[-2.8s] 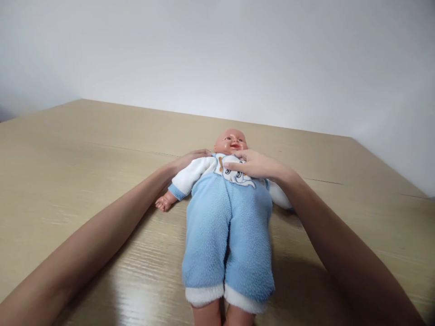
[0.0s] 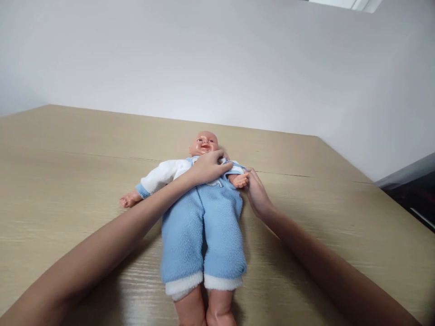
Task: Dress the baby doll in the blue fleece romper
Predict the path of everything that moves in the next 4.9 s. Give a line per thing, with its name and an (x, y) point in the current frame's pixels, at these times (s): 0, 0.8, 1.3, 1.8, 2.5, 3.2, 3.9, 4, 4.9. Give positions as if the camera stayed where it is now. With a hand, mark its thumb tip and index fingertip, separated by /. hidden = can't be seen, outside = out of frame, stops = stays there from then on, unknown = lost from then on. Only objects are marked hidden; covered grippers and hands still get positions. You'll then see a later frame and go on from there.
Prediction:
baby doll in blue fleece romper: (203, 196) (203, 195) (204, 196) (204, 198) (206, 196) (206, 196) (203, 198) (203, 198) (182, 193)
left hand: (232, 164)/(227, 165) (222, 157)/(225, 154) (230, 166)/(228, 162) (219, 166)/(216, 156) (180, 178)/(178, 184) (183, 167)/(182, 164) (247, 175)/(240, 167) (247, 171)/(240, 165) unknown

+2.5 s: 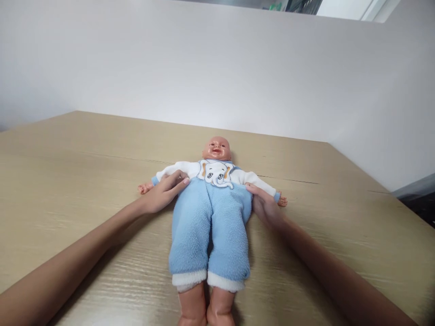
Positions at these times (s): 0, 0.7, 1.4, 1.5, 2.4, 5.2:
baby doll in blue fleece romper: (213, 198) (213, 199) (210, 200) (210, 200) (191, 194) (174, 189)
left hand: (189, 180)/(187, 185) (193, 169)/(192, 166) (253, 179)/(247, 172) (253, 175)/(246, 169) unknown
right hand: (245, 182)/(246, 192) (263, 197)/(267, 180) (260, 196)/(261, 184) (252, 203)/(251, 190) (214, 178)/(207, 180) (213, 198)/(211, 192)

